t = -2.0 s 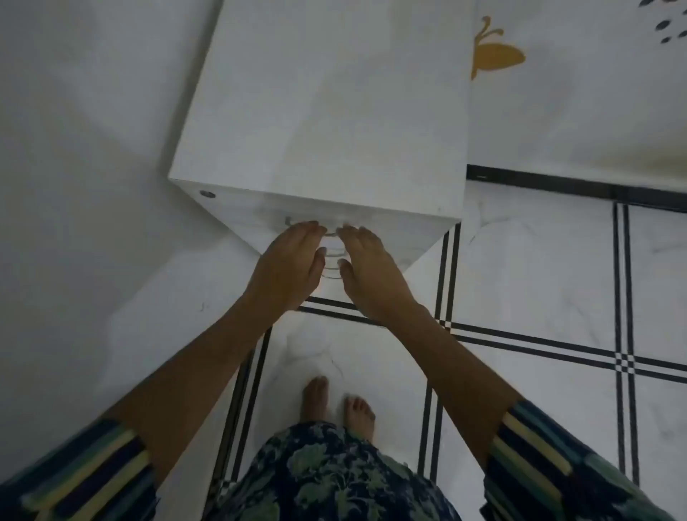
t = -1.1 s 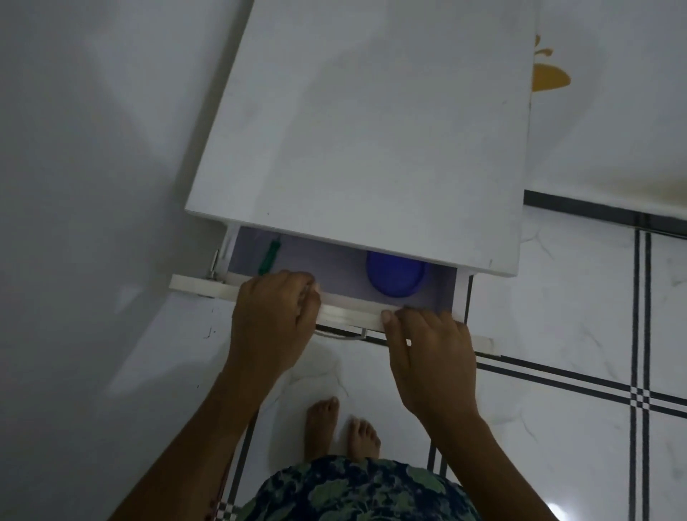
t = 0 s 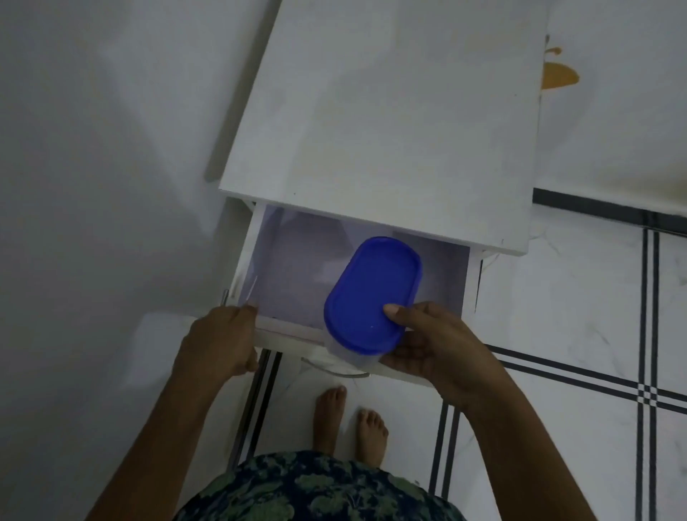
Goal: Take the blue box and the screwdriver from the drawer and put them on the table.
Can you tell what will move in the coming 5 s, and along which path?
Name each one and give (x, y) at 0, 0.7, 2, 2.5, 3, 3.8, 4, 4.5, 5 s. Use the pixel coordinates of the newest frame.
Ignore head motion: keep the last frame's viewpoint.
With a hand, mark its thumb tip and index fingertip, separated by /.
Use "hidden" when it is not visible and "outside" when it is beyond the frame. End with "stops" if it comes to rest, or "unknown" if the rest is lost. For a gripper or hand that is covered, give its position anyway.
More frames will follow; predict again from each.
white top drawer: (338, 295) (324, 240) hidden hidden hidden hidden hidden hidden hidden
oval box with blue lid: (372, 297) (394, 251) hidden hidden hidden outside outside outside outside
green-handled screwdriver: (246, 302) (295, 276) outside hidden hidden outside outside outside outside
left hand: (251, 304)/(254, 332) (293, 258)/(311, 258) unknown
right hand: (387, 314)/(385, 313) (413, 282)/(423, 228) unknown

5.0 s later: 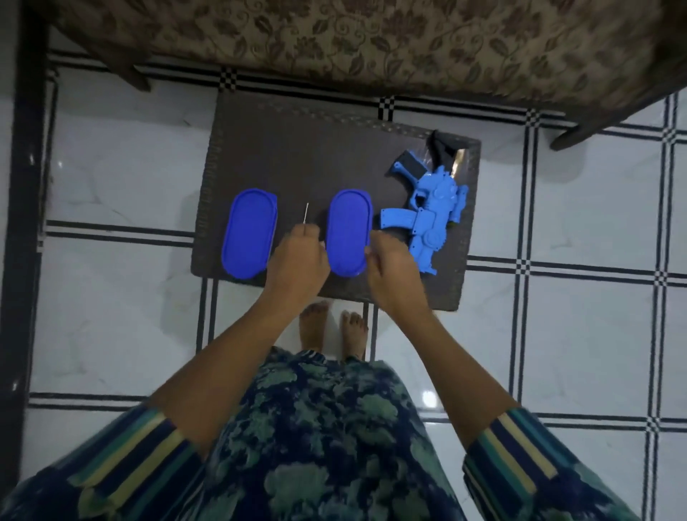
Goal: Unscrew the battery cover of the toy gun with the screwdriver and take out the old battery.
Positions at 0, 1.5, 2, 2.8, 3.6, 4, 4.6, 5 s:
green-handled screwdriver: (305, 219) (303, 235) stops
left hand: (319, 240)/(315, 231) outside/(673, 111) outside outside (384, 159)/(389, 176) (363, 202)/(364, 214) (383, 174)/(383, 185) (379, 152)/(381, 159)
right hand: (369, 247)/(367, 242) outside outside outside (344, 112)/(342, 134) (345, 189)/(342, 206) (351, 158)/(346, 179) (354, 138)/(349, 157)

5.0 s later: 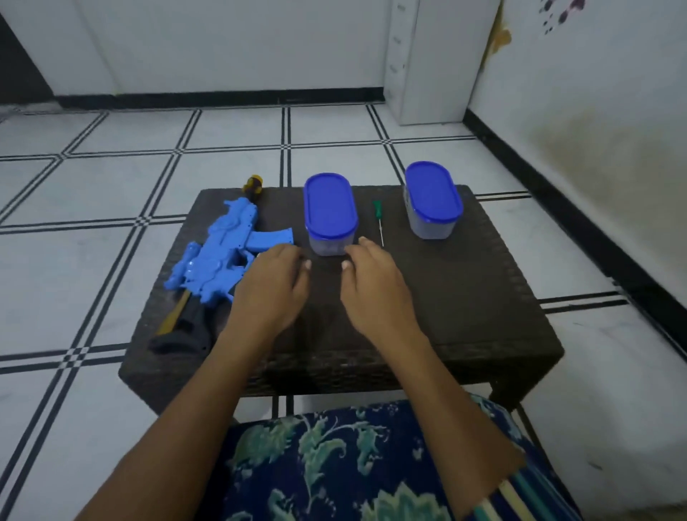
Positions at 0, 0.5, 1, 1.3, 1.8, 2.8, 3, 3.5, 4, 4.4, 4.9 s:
green-handled screwdriver: (379, 220) (379, 220) (379, 220) (374, 230) (364, 251) (268, 248) (268, 249) (265, 251) (266, 251) (259, 253) (256, 259)
left hand: (307, 261)/(302, 265) (318, 262)/(315, 264) (310, 261)/(310, 260) (298, 257)/(297, 258) (256, 295)/(259, 289) (273, 317)/(264, 279) stops
right hand: (348, 261)/(348, 247) (371, 219)/(372, 206) (368, 226)/(370, 219) (372, 233)/(371, 228) (365, 245)/(360, 242) (253, 229)/(247, 220) (254, 232)/(247, 220) (250, 235)/(244, 223) (251, 233)/(246, 218) (244, 237)/(245, 215) (235, 240)/(242, 217)

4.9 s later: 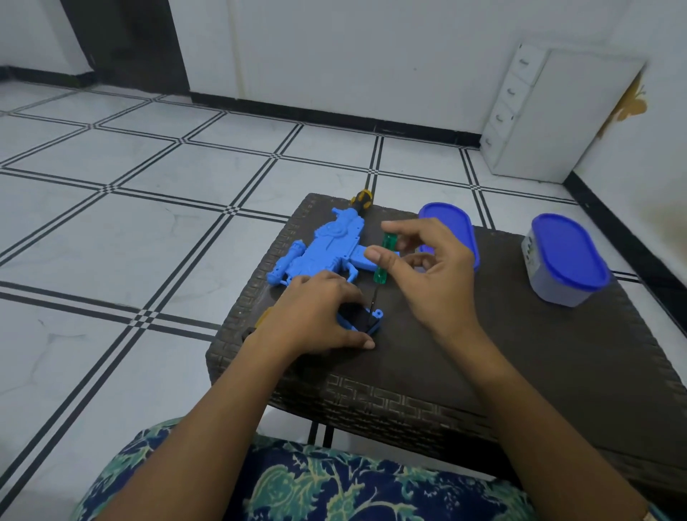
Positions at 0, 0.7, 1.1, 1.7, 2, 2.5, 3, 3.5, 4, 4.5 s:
right hand: (371, 248)/(383, 226) (387, 239)/(385, 222) (395, 236)/(386, 221) (384, 237)/(387, 227) (394, 239)/(388, 222) (396, 239)/(385, 224) (388, 238)/(381, 228) (381, 241)/(382, 236) (375, 247)/(380, 235) (374, 248)/(379, 233)

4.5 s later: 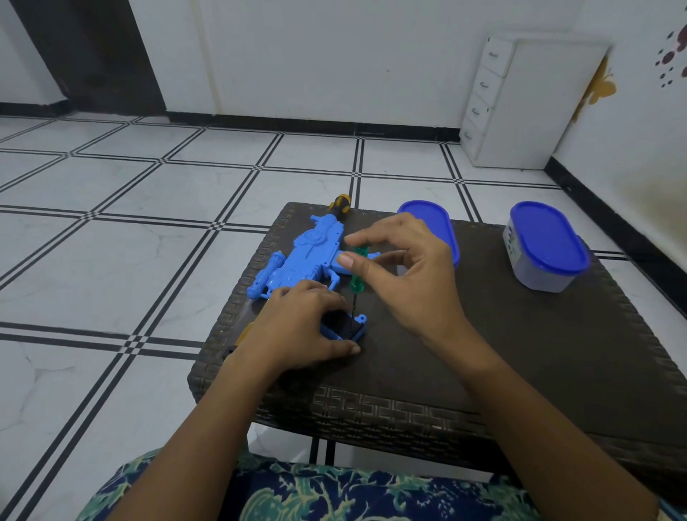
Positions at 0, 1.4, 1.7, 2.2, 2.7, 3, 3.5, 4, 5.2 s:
left hand: (361, 344)/(352, 305) (361, 344)/(351, 306) (349, 330)/(351, 299) (347, 321)/(347, 303) stops
right hand: (345, 254)/(349, 238) (356, 250)/(356, 239) (357, 250)/(358, 237) (358, 260)/(370, 242) (350, 265)/(356, 246) (358, 259)/(354, 239) (361, 254)/(355, 242) (360, 252)/(356, 239) (362, 252)/(364, 232)

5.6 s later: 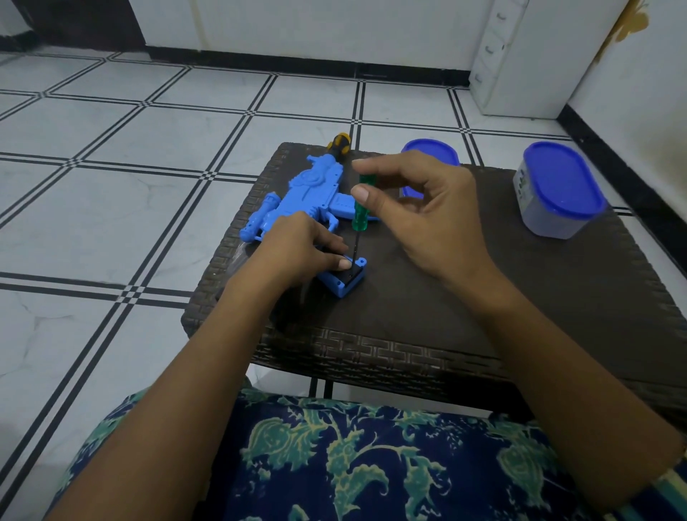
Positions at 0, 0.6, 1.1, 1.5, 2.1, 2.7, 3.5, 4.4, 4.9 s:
right hand: (360, 190)/(360, 168) (360, 182)/(367, 169) (355, 189)/(360, 173) (360, 188)/(367, 175) (371, 184)/(365, 168) (357, 187)/(371, 173) (364, 185)/(363, 170) (361, 185)/(389, 178) (361, 191)/(378, 171)

